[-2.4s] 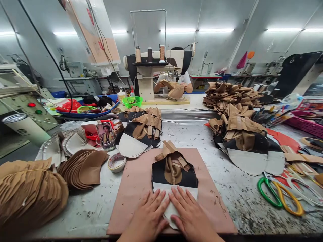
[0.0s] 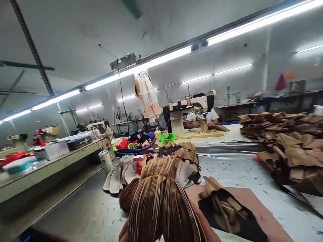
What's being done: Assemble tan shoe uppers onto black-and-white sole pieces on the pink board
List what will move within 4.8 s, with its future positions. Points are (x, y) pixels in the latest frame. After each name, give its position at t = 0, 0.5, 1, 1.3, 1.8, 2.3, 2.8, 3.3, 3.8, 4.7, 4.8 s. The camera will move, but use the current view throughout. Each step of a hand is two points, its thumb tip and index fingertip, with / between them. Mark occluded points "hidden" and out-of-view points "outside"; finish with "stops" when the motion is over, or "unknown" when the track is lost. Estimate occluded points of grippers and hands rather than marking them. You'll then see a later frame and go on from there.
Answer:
banded bundle of tan uppers: hidden hidden (187, 221) (185, 210) (183, 205) (187, 201) (193, 215) (193, 217) (192, 216) (208, 222) (209, 222)

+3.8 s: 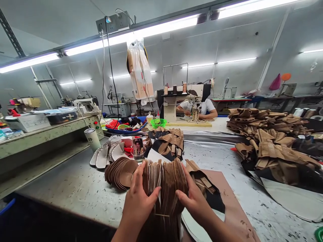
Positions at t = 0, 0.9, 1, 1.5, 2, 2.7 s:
banded bundle of tan uppers: (164, 192) (177, 196) (178, 196) (179, 195) (178, 192) (174, 192)
left hand: (154, 183)/(145, 162) (163, 192)/(163, 169) (163, 191)/(163, 169) (164, 188)/(162, 167) (167, 192)/(163, 169) (162, 192)/(158, 167)
right hand: (177, 190)/(180, 163) (191, 188)/(195, 168) (192, 188)/(195, 169) (192, 189)/(195, 167) (187, 194)/(193, 168) (184, 199)/(190, 170)

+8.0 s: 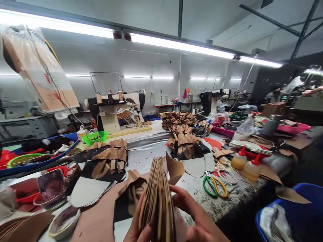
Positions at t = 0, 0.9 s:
loose stack of tan uppers: (158, 202) (182, 184)
right hand: (186, 235)/(165, 189) (189, 184)/(188, 180)

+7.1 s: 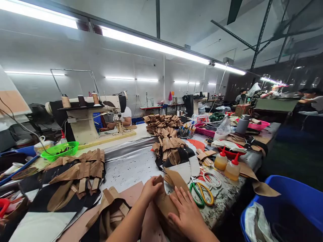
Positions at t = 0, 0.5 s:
left hand: (161, 184)/(161, 178) (158, 169)/(157, 168)
right hand: (170, 211)/(169, 193) (168, 220)/(167, 193)

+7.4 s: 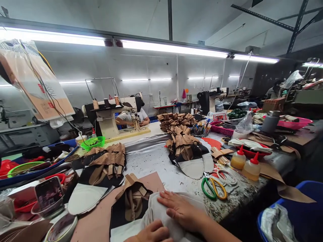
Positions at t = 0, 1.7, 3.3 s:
loose stack of tan uppers: (173, 218) (191, 185) (176, 205)
left hand: outside (160, 224)/(159, 218) unknown
right hand: (164, 212)/(157, 199) (198, 187)/(195, 180) outside

